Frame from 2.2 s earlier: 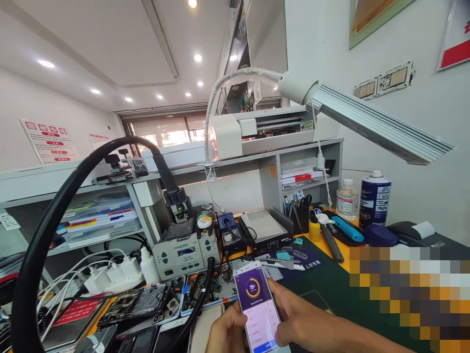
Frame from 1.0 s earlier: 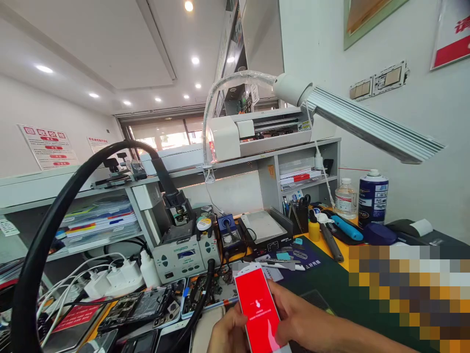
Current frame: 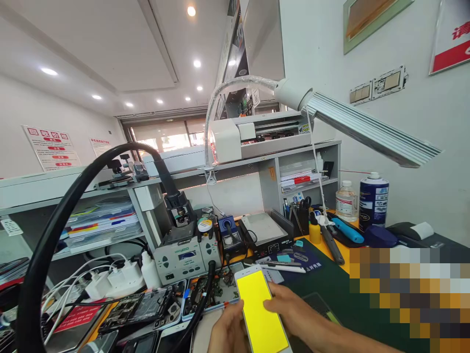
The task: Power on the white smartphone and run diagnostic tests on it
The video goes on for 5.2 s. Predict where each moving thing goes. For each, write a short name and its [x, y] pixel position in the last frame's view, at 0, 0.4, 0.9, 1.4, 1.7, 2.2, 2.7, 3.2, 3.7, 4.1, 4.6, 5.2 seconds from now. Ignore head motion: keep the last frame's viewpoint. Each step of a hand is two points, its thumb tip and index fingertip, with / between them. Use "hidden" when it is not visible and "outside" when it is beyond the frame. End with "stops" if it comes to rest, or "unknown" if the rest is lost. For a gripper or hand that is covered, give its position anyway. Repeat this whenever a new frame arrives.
right hand: [261, 308]/[248, 290] [264, 306]/[249, 296] [261, 320]/[246, 294] [263, 320]/[249, 301] [270, 311]/[256, 305] [261, 317]/[247, 299] [258, 314]/[248, 297] [265, 301]/[250, 297] [265, 313]/[248, 298] [266, 311]/[250, 297] [260, 287]/[250, 300] [269, 312]/[252, 302]

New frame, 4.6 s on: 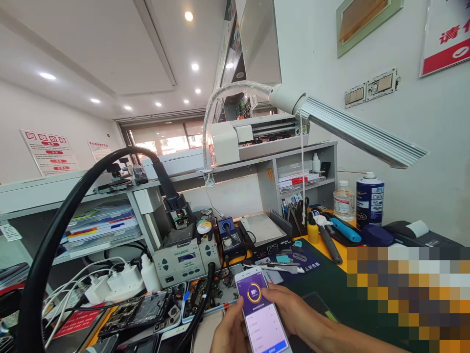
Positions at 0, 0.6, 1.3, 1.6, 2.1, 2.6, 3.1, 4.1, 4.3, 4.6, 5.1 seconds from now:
right hand: [259, 287]/[249, 300] [268, 312]/[252, 303] [266, 305]/[249, 295] [273, 330]/[248, 298] [272, 329]/[248, 299] [269, 317]/[249, 299] [259, 296]/[249, 298] [263, 295]/[249, 297] [266, 308]/[249, 298] [271, 323]/[248, 298] [269, 316]/[248, 299]

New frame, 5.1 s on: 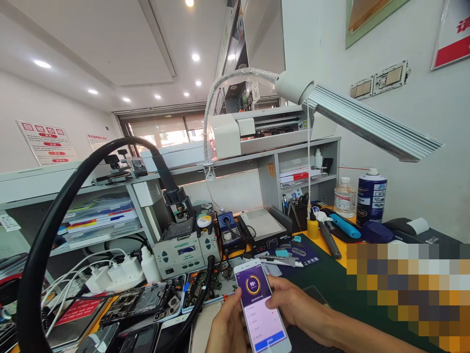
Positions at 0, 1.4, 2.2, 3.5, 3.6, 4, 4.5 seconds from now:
right hand: [268, 308]/[248, 291] [262, 289]/[251, 292] [271, 321]/[250, 297] [270, 311]/[249, 291] [270, 309]/[249, 292] [272, 311]/[250, 293] [282, 349]/[245, 288]

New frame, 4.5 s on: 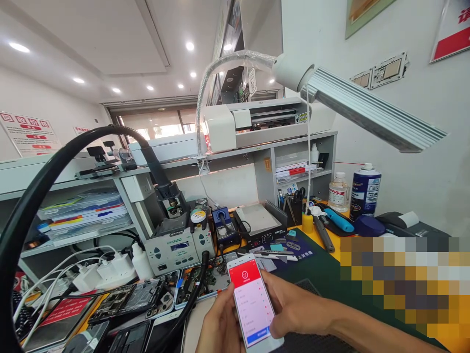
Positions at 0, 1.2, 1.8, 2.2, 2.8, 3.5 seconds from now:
right hand: [275, 343]/[239, 284] [274, 339]/[244, 290] [274, 340]/[245, 292] [274, 338]/[241, 282] [274, 339]/[241, 283] [275, 339]/[242, 289]

